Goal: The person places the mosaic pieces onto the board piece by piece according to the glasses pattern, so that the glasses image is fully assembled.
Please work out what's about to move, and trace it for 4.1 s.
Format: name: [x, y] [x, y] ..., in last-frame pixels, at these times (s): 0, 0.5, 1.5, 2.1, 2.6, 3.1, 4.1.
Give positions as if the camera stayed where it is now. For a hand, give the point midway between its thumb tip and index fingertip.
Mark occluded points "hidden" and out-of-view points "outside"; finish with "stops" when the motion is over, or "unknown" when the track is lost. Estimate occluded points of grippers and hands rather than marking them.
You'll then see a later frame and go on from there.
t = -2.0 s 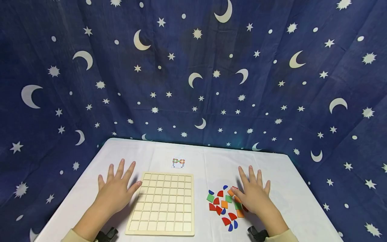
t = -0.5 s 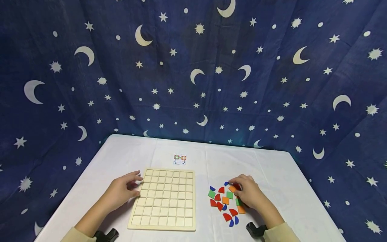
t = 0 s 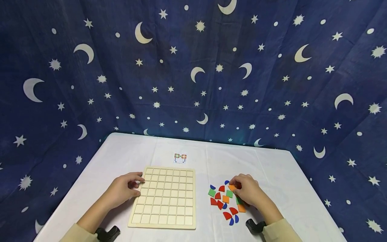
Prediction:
orange square tile: [232, 188] [231, 186] [208, 179] [190, 179] [185, 178] stops
right hand: [233, 190] [232, 188] [207, 181] [191, 181] [184, 181] stops

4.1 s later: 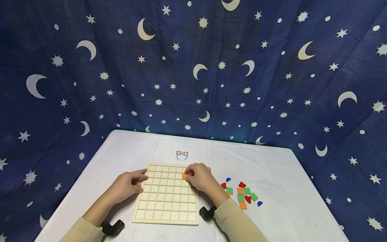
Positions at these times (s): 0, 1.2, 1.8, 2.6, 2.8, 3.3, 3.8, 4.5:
red quarter-circle tile: [224, 186] hidden [223, 186] [222, 185] [221, 184] [215, 180] [201, 175] [192, 176]
right hand: [186, 177] [219, 183] [224, 186] [222, 188] [221, 187] [215, 182] [201, 177] [192, 178]

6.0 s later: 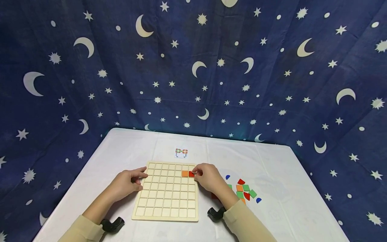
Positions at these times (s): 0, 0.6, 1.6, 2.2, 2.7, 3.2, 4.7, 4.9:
orange square tile: [239, 188] [239, 188] [239, 188] [240, 188] [237, 187] [222, 182] [191, 180] [191, 180]
right hand: [194, 177] [214, 183] [241, 189] [241, 191] [239, 187] [224, 181] [192, 181] [192, 183]

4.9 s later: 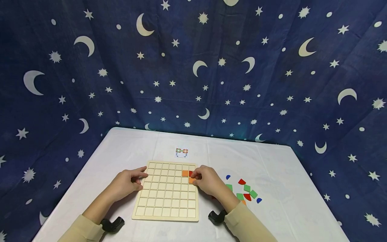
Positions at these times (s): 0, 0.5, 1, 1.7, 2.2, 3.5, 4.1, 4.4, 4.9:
red quarter-circle tile: [242, 182] [242, 182] [242, 182] [242, 182] [242, 182] [206, 184] [193, 187] stops
right hand: [193, 182] [194, 181] [212, 183] [242, 186] [242, 184] [204, 186] [191, 190] [190, 189] [194, 189]

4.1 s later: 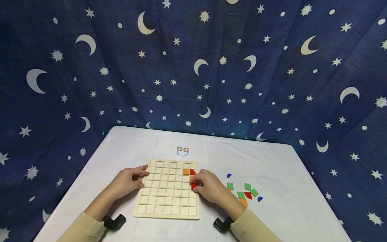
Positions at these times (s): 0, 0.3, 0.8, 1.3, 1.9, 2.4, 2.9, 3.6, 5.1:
orange square tile: [228, 191] [228, 191] [228, 191] [228, 191] [228, 191] [228, 191] [228, 191] [225, 188] [186, 184]
right hand: [192, 189] [191, 188] [195, 187] [194, 187] [210, 187] [227, 190] [229, 194] [225, 190] [187, 186]

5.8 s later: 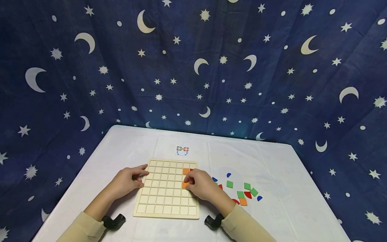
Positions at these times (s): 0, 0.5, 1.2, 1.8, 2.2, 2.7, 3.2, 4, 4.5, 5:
red quarter-circle tile: [236, 201] [236, 201] [236, 201] [236, 201] [236, 201] [236, 201] [235, 202] [225, 204] [221, 195] [214, 188]
right hand: [186, 187] [189, 186] [207, 190] [231, 198] [243, 202] [245, 205] [236, 206] [225, 208] [221, 200] [215, 192]

